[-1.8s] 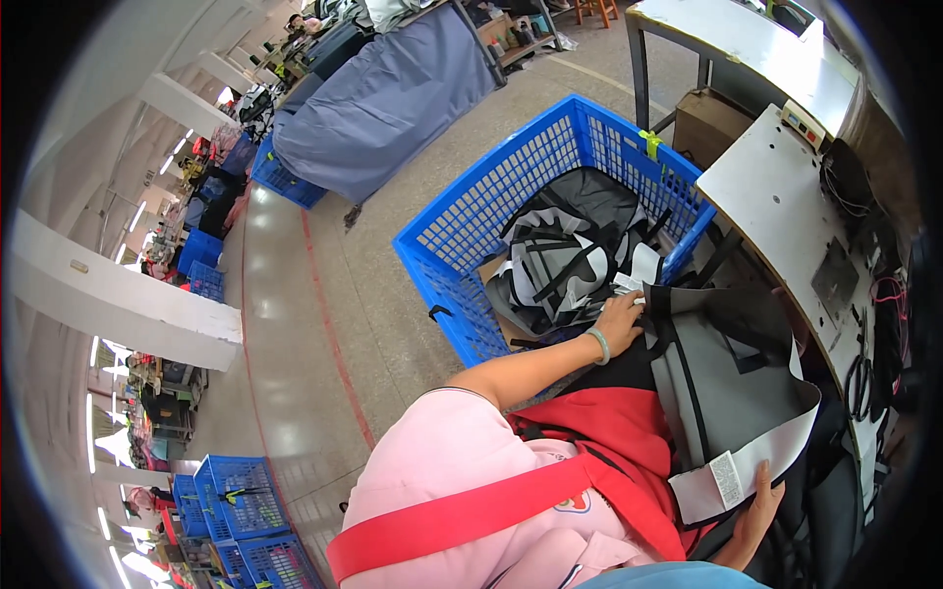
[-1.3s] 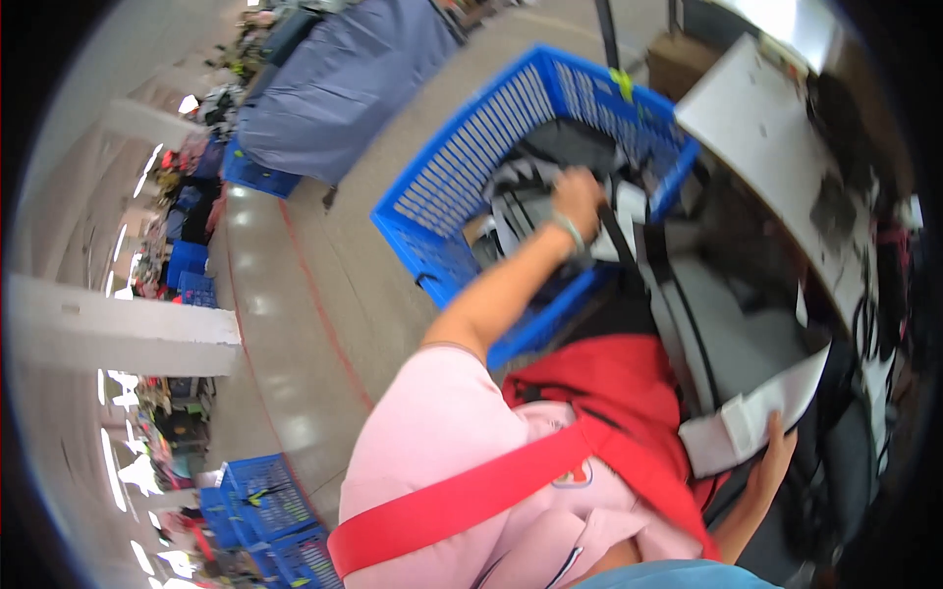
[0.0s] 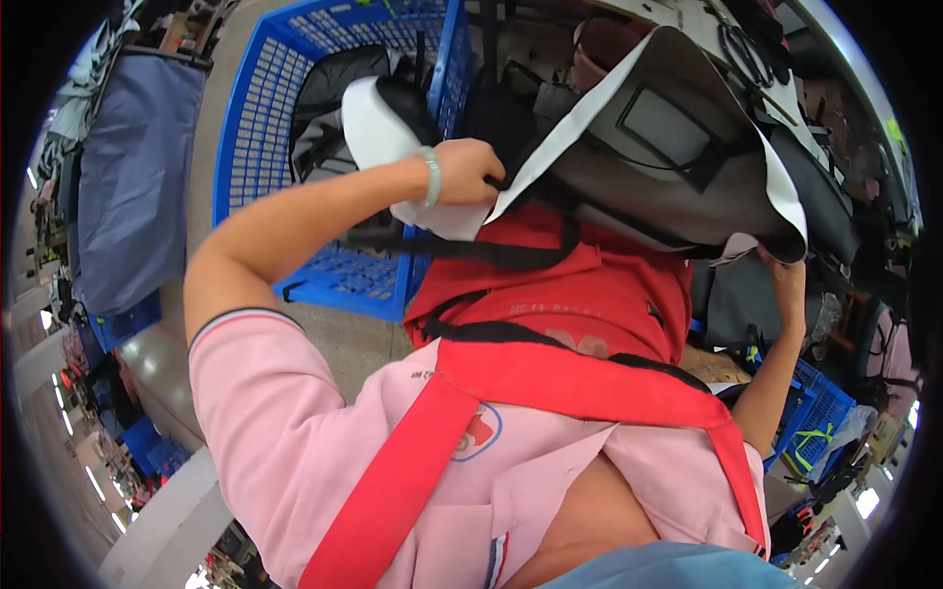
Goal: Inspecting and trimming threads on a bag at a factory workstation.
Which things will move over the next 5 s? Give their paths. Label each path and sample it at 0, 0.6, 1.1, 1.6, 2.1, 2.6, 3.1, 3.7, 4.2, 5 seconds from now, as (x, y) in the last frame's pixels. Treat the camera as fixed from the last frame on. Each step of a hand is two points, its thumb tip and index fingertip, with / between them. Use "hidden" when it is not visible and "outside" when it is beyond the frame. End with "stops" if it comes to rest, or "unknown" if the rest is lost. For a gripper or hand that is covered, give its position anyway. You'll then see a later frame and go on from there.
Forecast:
black-handled scissors: (738, 47) (738, 47) (738, 47) (738, 47) (738, 47) (735, 55) (676, 180) (669, 186) (671, 185) (717, 154)
gray, black and white bag panel: (663, 162) (748, 247) (732, 171) (735, 157) (708, 184) (712, 189) (720, 172) (721, 171) (724, 171) (746, 127)
gray, black and white bag panel: (401, 147) (680, 233) (662, 70) (642, 36) (624, 94) (614, 119) (610, 128) (609, 137) (608, 143) (679, 116)
left hand: (494, 201)/(490, 183) (721, 161)/(713, 141) (694, 30)/(694, 33) outside (652, 52)/(658, 57) (646, 65)/(644, 61) (642, 70)/(642, 61) (628, 63)/(630, 62) (631, 71)/(636, 64) (689, 49)/(691, 42)
right hand: (777, 249)/(776, 236) (745, 192)/(733, 120) (726, 48)/(716, 48) (701, 19)/(701, 22) (682, 70)/(670, 52) (751, 58)/(753, 46) (678, 232)/(652, 204) (674, 231)/(645, 208) (669, 224)/(644, 202) (747, 213)/(677, 161)

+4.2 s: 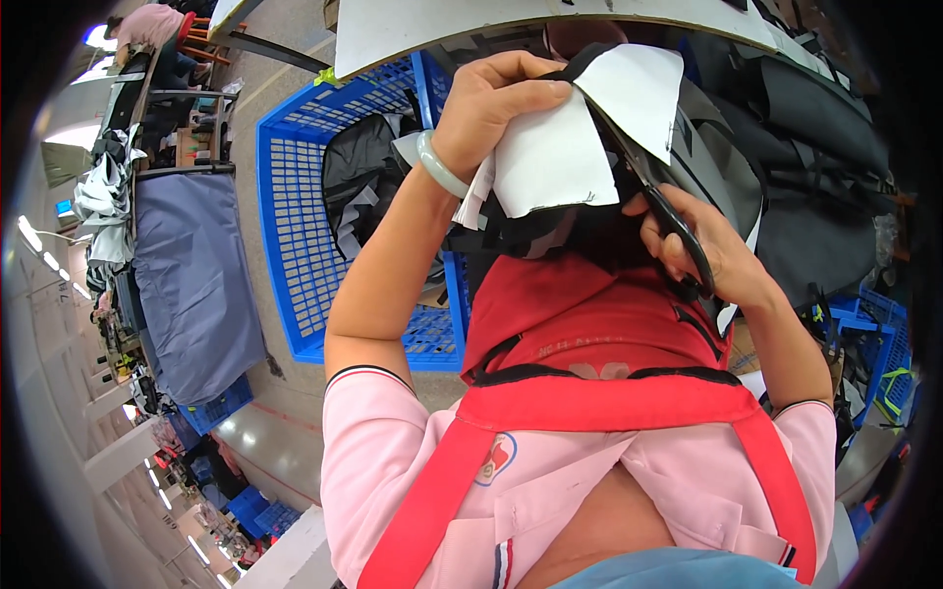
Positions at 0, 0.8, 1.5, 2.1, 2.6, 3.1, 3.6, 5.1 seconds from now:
black-handled scissors: (651, 191) (668, 177) (695, 160) (815, 433) (845, 314) (834, 294) (859, 360) (364, 222)
gray, black and white bag panel: (700, 155) (690, 105) (689, 89) (746, 131) (751, 110) (740, 94) (688, 184) (506, 270)
gray, black and white bag panel: (542, 199) (567, 162) (565, 149) (563, 189) (607, 156) (587, 153) (496, 216) (396, 147)
left hand: (560, 91)/(567, 77) (585, 51)/(591, 35) (591, 47)/(591, 38) (673, 68)/(687, 24) (684, 41)/(667, 8) (654, 37)/(643, 15) (569, 144)/(568, 115) (404, 179)/(397, 170)
right hand: (650, 243)/(634, 217) (706, 223)/(643, 168) (663, 205)/(656, 137) (750, 334)/(647, 193) (790, 295)/(684, 151) (723, 245)/(699, 155) (792, 332)/(771, 222) (461, 182)/(439, 152)

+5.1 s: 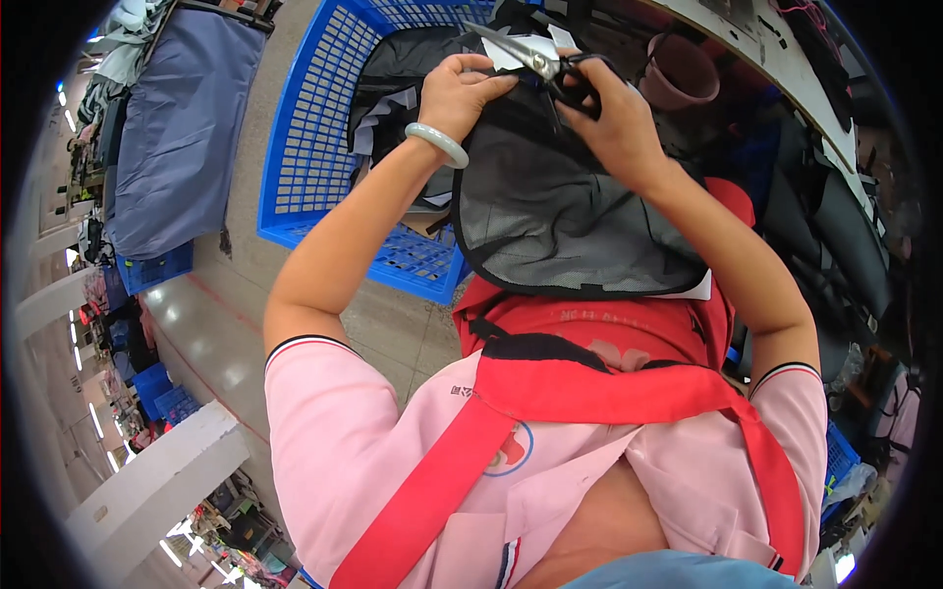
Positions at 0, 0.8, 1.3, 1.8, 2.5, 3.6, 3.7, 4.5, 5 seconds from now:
black-handled scissors: (545, 68) (624, 44) (698, 171) (647, 198) (638, 180) (782, 71) (799, 67) hidden hidden
gray, black and white bag panel: (567, 214) (545, 205) (540, 188) (537, 190) (536, 196) (593, 194) (603, 183) (766, 137) (768, 117)
gray, black and white bag panel: (516, 47) (646, 120) (657, 93) (652, 92) (659, 99) (677, 109) stops
left hand: (509, 79)/(500, 68) (620, 190)/(613, 180) (577, 121)/(594, 123) (569, 111)/(588, 107) (602, 129)/(607, 127) (626, 124)/(631, 126) (647, 99)/(661, 97) (755, 20)/outside (775, 36)/(764, 34)
right hand: (571, 110)/(570, 72) (671, 87)/(661, 64) (672, 210)/(666, 166) (649, 262)/(637, 230) (627, 216)/(620, 206) (781, 108)/(796, 93) (802, 96)/(816, 87) (810, 58)/(797, 41) (792, 7)/outside

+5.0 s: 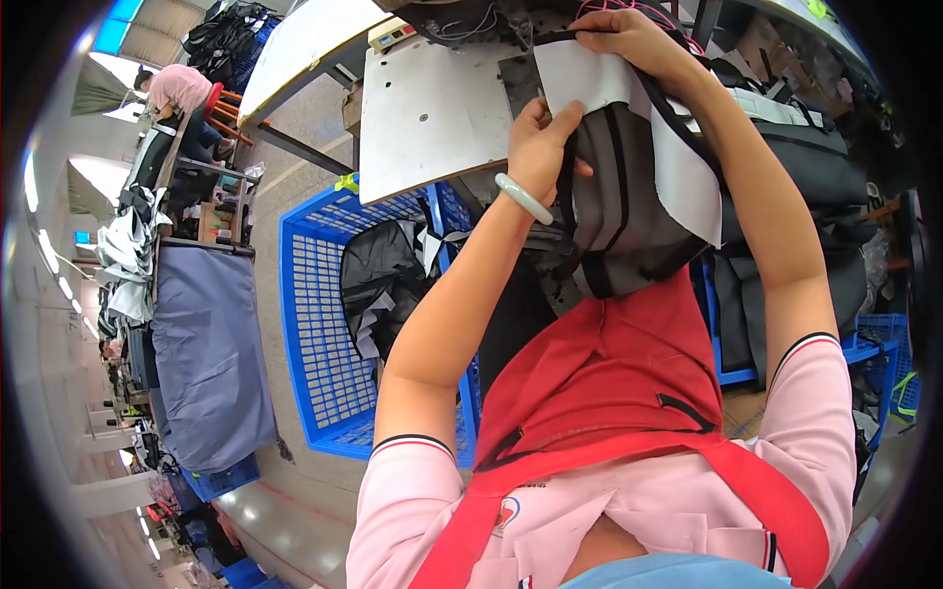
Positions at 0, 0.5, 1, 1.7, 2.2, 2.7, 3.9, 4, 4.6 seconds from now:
gray, black and white bag panel: (626, 184) (635, 175) (838, 483) hidden hidden hidden hidden hidden hidden
gray, black and white bag panel: (552, 244) (552, 244) (581, 235) (572, 236) (633, 222) (631, 198) (627, 182) (627, 206) (626, 293)
left hand: (579, 104)/(576, 105) (577, 128)/(577, 121) (575, 253)/(580, 230) (544, 251)/(543, 234) (592, 160)/(599, 149) (545, 89)/(548, 90) (513, 146)/(516, 135) (488, 239)/(492, 229) (527, 280)/(522, 263)
right hand: (580, 41)/(571, 33) (605, 56)/(596, 49) unknown

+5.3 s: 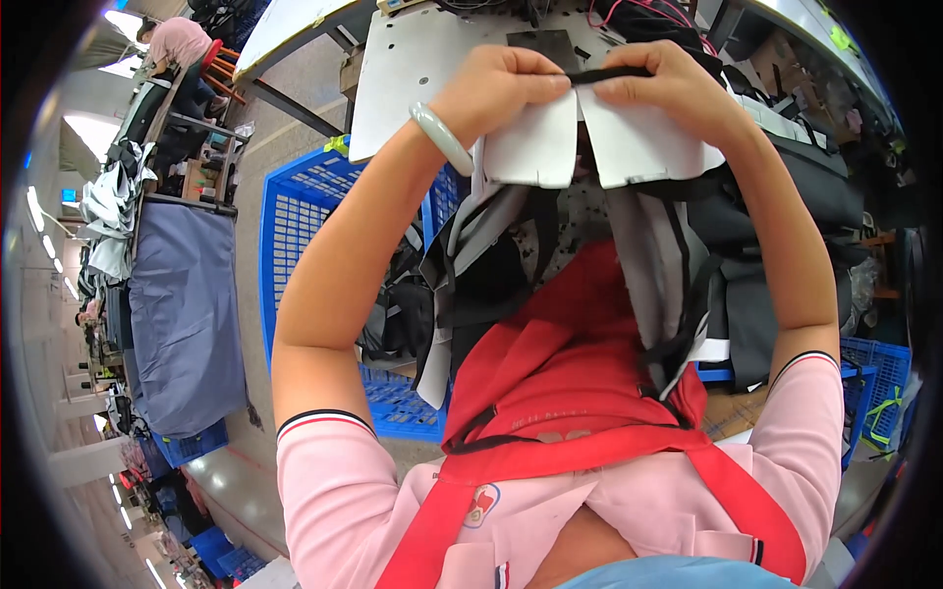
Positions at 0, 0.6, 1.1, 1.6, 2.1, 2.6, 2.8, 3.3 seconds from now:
gray, black and white bag panel: (656, 236) (624, 190) (619, 154) hidden hidden hidden hidden hidden
gray, black and white bag panel: (494, 236) (486, 181) (485, 152) (529, 276) (542, 275) (554, 283) (585, 272) (680, 299)
gray, black and white bag panel: hidden hidden hidden hidden hidden (374, 296) (393, 309) (521, 326)
left hand: (564, 93)/(564, 93) (536, 37)/(537, 34) (516, 28)/(526, 26) (568, 243)/(567, 237) (632, 383)/(634, 376) (431, 306)/(427, 296) (430, 285)/(429, 272) (611, 229)/(622, 201)
right hand: (603, 94)/(600, 90) (567, 41)/(570, 39) (609, 21)/(610, 28) unknown

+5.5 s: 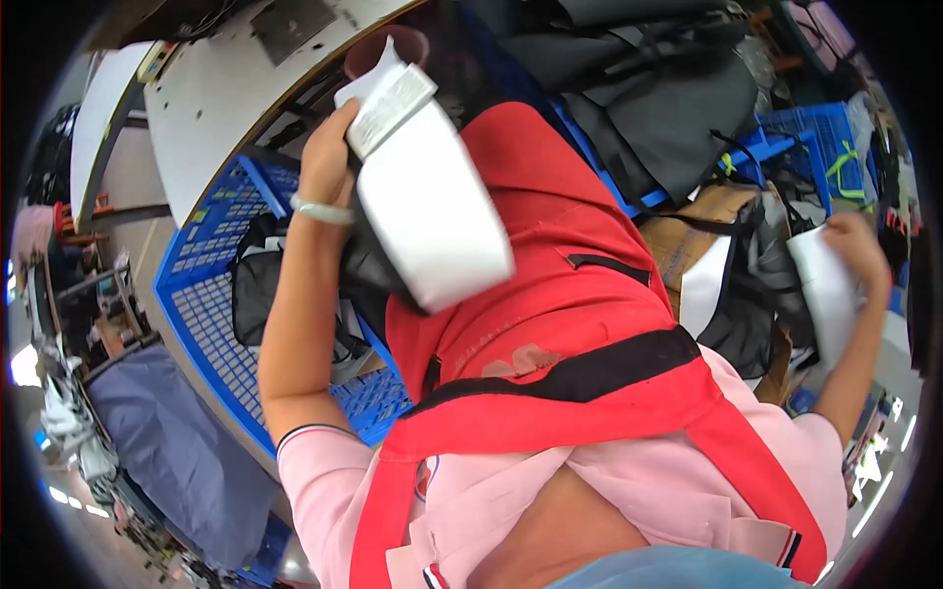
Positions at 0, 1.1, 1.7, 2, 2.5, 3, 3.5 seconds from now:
gray, black and white bag panel: (413, 206) (443, 184) (479, 148) (437, 52) (398, 8) (391, 16) (807, 121)
gray, black and white bag panel: hidden (278, 314) (327, 255) (295, 210) (264, 156) (259, 160) (373, 194)
left hand: (353, 100)/(374, 101) (321, 247)/(312, 233) (327, 115)/(336, 94) (292, 58)/(309, 45) (259, 14)/(272, 12) (229, 24)/(237, 19) (341, 113)/(339, 103)
right hand: (829, 237)/(831, 230) (555, 122)/(543, 111) (410, 103)/(384, 102) (375, 8)/(369, 18) outside outside unknown

